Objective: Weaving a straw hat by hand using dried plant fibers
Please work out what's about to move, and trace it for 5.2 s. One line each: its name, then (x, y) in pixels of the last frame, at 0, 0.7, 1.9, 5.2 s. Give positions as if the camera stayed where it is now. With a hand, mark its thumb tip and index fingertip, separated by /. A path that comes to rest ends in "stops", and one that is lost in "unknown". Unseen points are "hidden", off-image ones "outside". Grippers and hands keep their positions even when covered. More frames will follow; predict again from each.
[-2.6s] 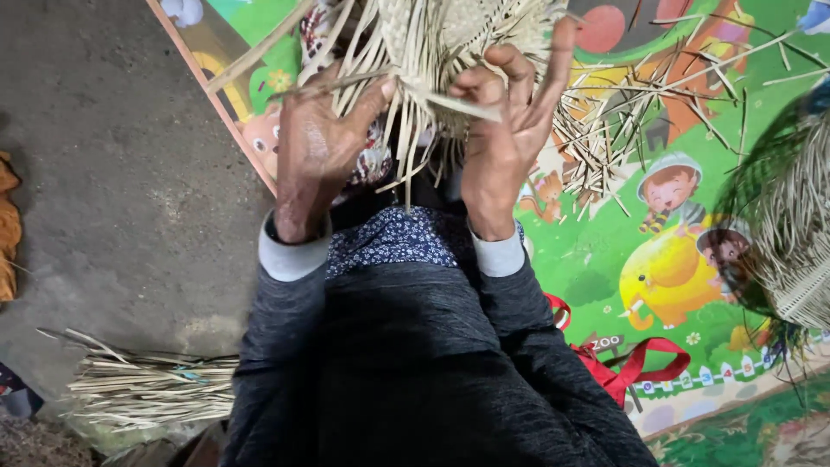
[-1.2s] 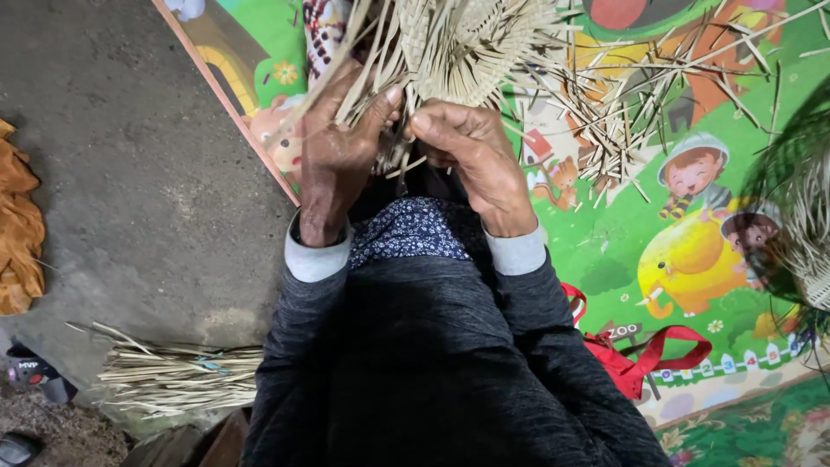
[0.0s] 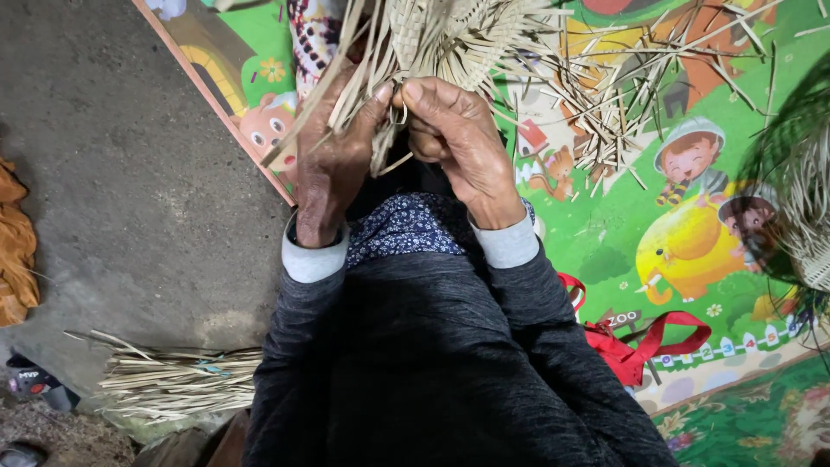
partly woven straw hat: (454, 29) (458, 30) (471, 19) (426, 30)
left hand: (386, 99)/(371, 67) (383, 105)/(376, 70) (395, 99)/(378, 69) (321, 81)/(318, 78)
right hand: (409, 93)/(396, 105) (404, 96)/(394, 105) (420, 76)/(412, 86) unknown

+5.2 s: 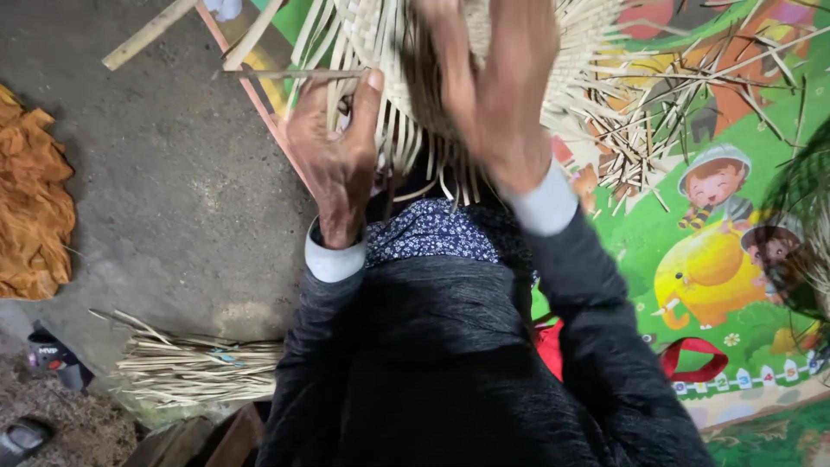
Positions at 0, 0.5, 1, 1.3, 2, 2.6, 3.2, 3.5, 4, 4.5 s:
partly woven straw hat: (473, 39) (486, 34) (481, 40) (480, 36) (485, 41) (483, 55) (487, 58) (492, 61) (494, 59) (484, 65)
left hand: (370, 81)/(367, 78) (390, 125)/(359, 75) (384, 67)/(344, 49) (395, 95)/(349, 48) (420, 95)/(393, 53) (414, 113)/(420, 104) (410, 124)/(425, 98) (426, 117)/(414, 102) (427, 111)/(422, 118) (418, 121)/(413, 92)

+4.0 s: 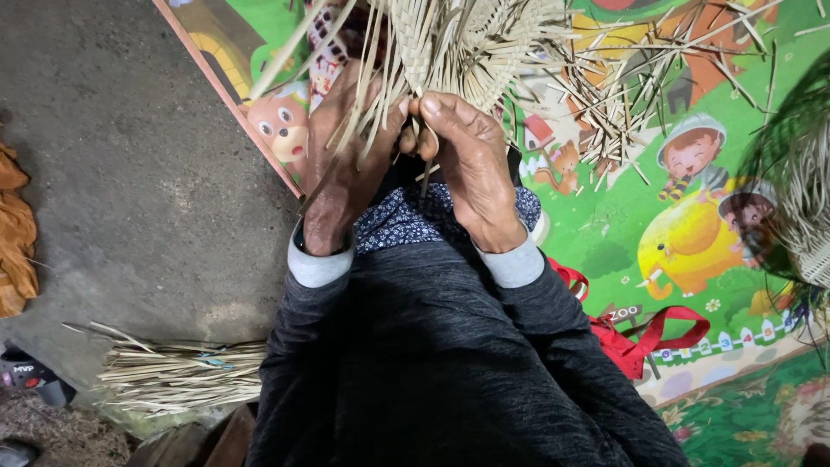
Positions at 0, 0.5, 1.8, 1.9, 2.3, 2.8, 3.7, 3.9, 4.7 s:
partly woven straw hat: (464, 36) (453, 43) (443, 43) (441, 41) (446, 39) (449, 40) (450, 43) stops
left hand: (398, 96)/(394, 103) (390, 106)/(382, 76) (366, 102)/(353, 61) (365, 100)/(343, 55) (374, 119)/(352, 77) (382, 113)/(380, 94) (388, 112)/(378, 82) (392, 113)/(386, 87) (401, 117)/(381, 84)
right hand: (426, 104)/(409, 105) (453, 168)/(476, 139) (404, 127)/(403, 122) (406, 130)/(401, 119) (416, 138)/(411, 121) (409, 130)/(404, 108) (421, 119)/(423, 112) (424, 119)/(426, 113) (426, 114)/(431, 109)

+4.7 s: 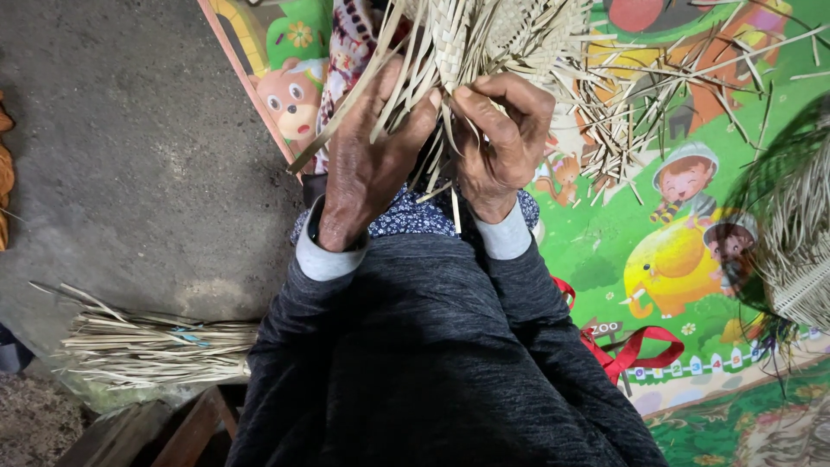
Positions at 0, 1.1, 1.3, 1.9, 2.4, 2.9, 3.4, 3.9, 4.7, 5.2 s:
partly woven straw hat: (498, 31) (498, 35) (499, 33) (498, 34) (495, 25) (503, 24) (505, 22) (512, 26) (514, 31) (516, 35)
left hand: (431, 99)/(416, 63) (436, 99)/(421, 66) (440, 97)/(426, 76) (439, 107)/(413, 62) (443, 98)/(443, 88) (454, 103)/(465, 98) (462, 99)/(467, 98) (460, 96)/(466, 94) (466, 95)/(476, 88) (466, 96)/(472, 91)
right hand: (457, 99)/(466, 92) (478, 95)/(469, 87) (481, 94)/(475, 83) (477, 98)/(473, 87) (472, 78)/(475, 60) (500, 82)/(487, 64) (487, 76)/(489, 57) (492, 71)/(499, 56) (499, 99)/(513, 96) (503, 99)/(517, 102)

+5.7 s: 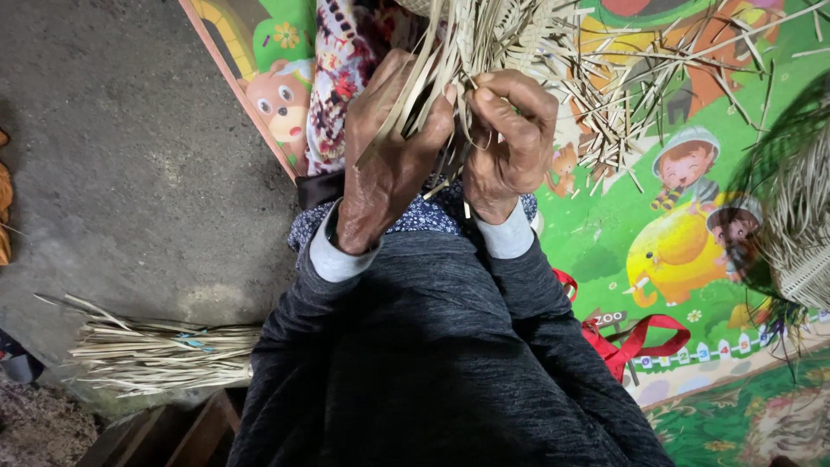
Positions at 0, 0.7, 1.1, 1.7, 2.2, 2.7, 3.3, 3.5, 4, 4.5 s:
partly woven straw hat: (493, 29) (494, 30) (493, 28) (501, 27) (502, 25) (498, 22) (499, 22) (499, 18) (495, 17) (482, 12)
left hand: (442, 91)/(445, 100) (447, 89)/(447, 94) (445, 93)/(451, 86) (450, 88)/(453, 89) (451, 89)/(456, 93) (442, 90)/(446, 82) (438, 95)/(444, 97) (439, 92)/(443, 100) (433, 93)/(437, 85) (420, 79)/(421, 70)
right hand: (475, 99)/(486, 99) (480, 104)/(480, 95) (470, 87)/(475, 77) (477, 87)/(483, 74) (480, 83)/(480, 72) (475, 77)/(476, 70) (475, 89)/(468, 70) (475, 82)/(472, 67) (469, 85)/(464, 61) (450, 65)/(460, 33)

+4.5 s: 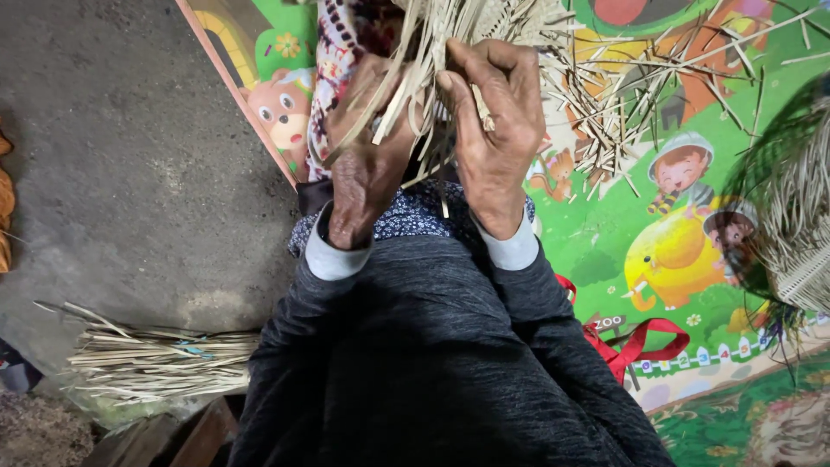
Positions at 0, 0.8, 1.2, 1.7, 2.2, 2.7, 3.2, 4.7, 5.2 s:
partly woven straw hat: (480, 19) (473, 23) (464, 26) (477, 23) (471, 27) (471, 25) (475, 31) stops
left hand: (420, 84)/(421, 76) (409, 99)/(408, 64) (401, 102)/(385, 67) (408, 80)/(388, 63) (412, 67)/(393, 45) (403, 50)/(387, 80) (396, 90)/(406, 62) (429, 67)/(411, 89) (422, 68)/(423, 76)
right hand: (449, 70)/(459, 39) (435, 68)/(441, 68) (427, 69)/(429, 58) (437, 63)/(440, 38) (431, 87)/(436, 73) (423, 87)/(437, 65) (467, 83)/(450, 88) (456, 77)/(453, 71) (454, 78)/(457, 70)

